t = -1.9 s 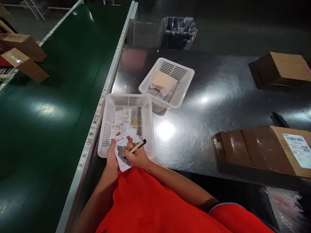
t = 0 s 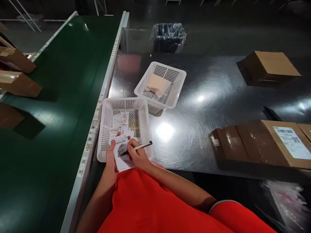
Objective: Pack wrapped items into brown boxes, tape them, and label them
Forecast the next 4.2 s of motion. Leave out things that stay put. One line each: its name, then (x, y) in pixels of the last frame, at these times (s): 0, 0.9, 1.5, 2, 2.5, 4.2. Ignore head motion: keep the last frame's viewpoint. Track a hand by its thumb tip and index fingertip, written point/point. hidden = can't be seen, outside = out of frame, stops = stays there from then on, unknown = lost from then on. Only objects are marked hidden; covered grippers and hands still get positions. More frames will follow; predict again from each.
black and white pen: (138, 148) (137, 152) (138, 151) (137, 150) (138, 149) (138, 140)
stack of white paper slips: (123, 155) (123, 158) (123, 158) (124, 157) (124, 157) (122, 140)
left hand: (116, 139)/(120, 133) (118, 142)/(122, 136) (119, 142)/(122, 136) (119, 142)/(122, 135) (119, 141)/(122, 135) (119, 142)/(113, 136)
right hand: (127, 143)/(129, 150) (123, 151)/(131, 156) (125, 152)/(132, 155) (125, 153)/(132, 155) (125, 152)/(133, 155) (132, 143)/(133, 136)

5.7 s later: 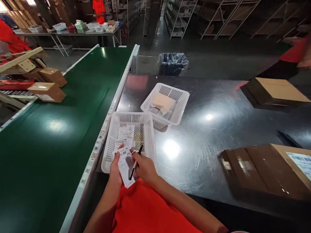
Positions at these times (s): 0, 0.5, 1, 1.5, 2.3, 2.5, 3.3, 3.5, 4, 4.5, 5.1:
black and white pen: (136, 162) (142, 160) (141, 165) (143, 163) (144, 162) (144, 162) (150, 156) (138, 152) (123, 150) (142, 147) (136, 160)
stack of white paper slips: (126, 167) (127, 167) (127, 169) (128, 169) (129, 169) (130, 169) (125, 168) (104, 173) (109, 179) (116, 169) (126, 164)
white printed paper slip: (119, 144) (119, 144) (119, 144) (119, 144) (119, 144) (119, 144) (119, 144) (119, 144) (117, 146) (130, 149) (124, 158)
left hand: (121, 150)/(123, 144) (120, 150)/(125, 144) (120, 151)/(125, 146) (121, 152)/(126, 146) (122, 153)/(127, 147) (122, 153)/(127, 147) (115, 153)/(121, 148) (95, 162)/(100, 154) (100, 168)/(104, 160) (110, 156)/(114, 151) (118, 147)/(123, 144)
right hand: (134, 162)/(131, 162) (135, 155)/(130, 166) (128, 161)/(138, 169) (130, 160)/(139, 167) (132, 161)/(141, 167) (132, 161)/(141, 167) (140, 150)/(140, 154) (136, 148)/(133, 146) (125, 153)/(123, 149) (145, 148)/(141, 146) (132, 158)/(135, 159)

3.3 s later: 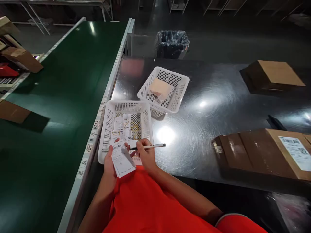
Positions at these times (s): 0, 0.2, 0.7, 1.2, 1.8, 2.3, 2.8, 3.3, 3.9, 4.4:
black and white pen: (148, 147) (135, 142) (120, 140) (140, 137) (133, 151) (128, 151) (146, 146) (143, 154) stops
stack of white paper slips: (122, 159) (101, 165) (106, 171) (114, 161) (123, 155) (117, 150) (125, 157) stops
white printed paper slip: (116, 136) (116, 136) (113, 138) (127, 141) (120, 153) hidden hidden hidden hidden hidden
left hand: (112, 145)/(117, 139) (91, 155)/(96, 147) (96, 160)/(101, 152) (106, 148)/(110, 143) (114, 139)/(119, 135) (115, 145)/(118, 137) (117, 141)/(122, 133) stops
right hand: (137, 141)/(138, 145) (133, 138)/(130, 136) (122, 143)/(120, 139) (143, 137)/(138, 136) (129, 149)/(132, 150) (126, 158)/(125, 151) (140, 143)/(127, 148) (127, 152)/(136, 159) stops

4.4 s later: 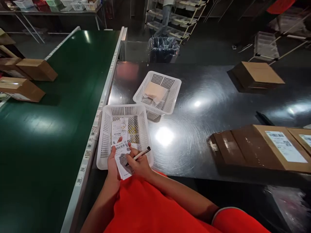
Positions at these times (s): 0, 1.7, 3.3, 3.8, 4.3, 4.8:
black and white pen: (139, 155) (136, 144) (165, 122) (289, 159) (128, 143) (134, 136)
stack of white paper slips: (124, 160) (114, 161) hidden hidden (105, 165) (106, 165)
left hand: (115, 145)/(121, 138) (107, 153)/(109, 145) unknown
right hand: (126, 154)/(135, 161) (134, 146)/(133, 141) (166, 124)/(166, 119) (277, 160)/(282, 157) (132, 142)/(131, 139) (136, 138)/(133, 135)

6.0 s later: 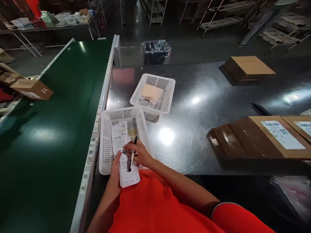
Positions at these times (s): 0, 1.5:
black and white pen: (133, 153) (140, 159)
left hand: (123, 150)/(128, 147) (118, 149)/(122, 141)
right hand: (129, 153)/(127, 153) (126, 159)/(136, 165)

